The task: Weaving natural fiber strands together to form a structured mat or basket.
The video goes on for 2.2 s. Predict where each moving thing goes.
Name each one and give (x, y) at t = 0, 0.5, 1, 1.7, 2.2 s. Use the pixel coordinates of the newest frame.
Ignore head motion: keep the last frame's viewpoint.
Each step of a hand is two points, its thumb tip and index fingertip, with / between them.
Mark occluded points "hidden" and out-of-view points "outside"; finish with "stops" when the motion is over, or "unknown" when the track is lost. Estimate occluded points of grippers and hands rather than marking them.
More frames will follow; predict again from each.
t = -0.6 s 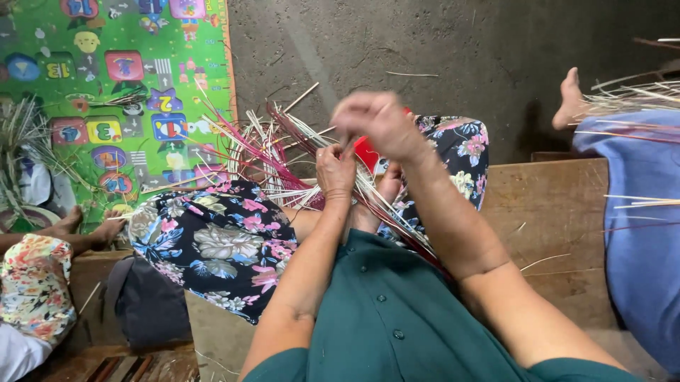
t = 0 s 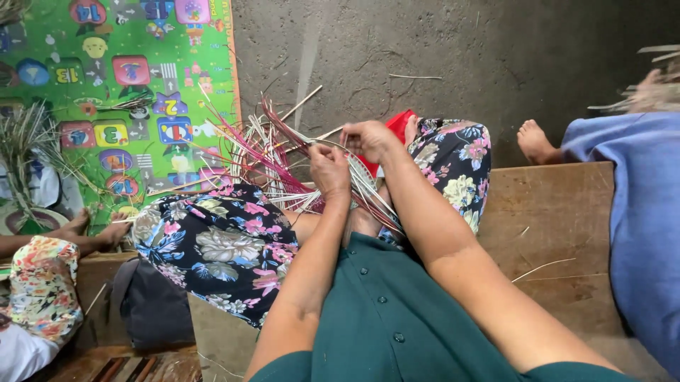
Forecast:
left hand: (337, 152)/(331, 150) (352, 153)/(342, 150) (332, 151)/(324, 150) (327, 171)/(328, 170) (328, 182)/(326, 176)
right hand: (348, 126)/(350, 131) (324, 152)/(319, 154) (339, 135)/(342, 139) (335, 142)/(330, 140) (350, 147)/(348, 144)

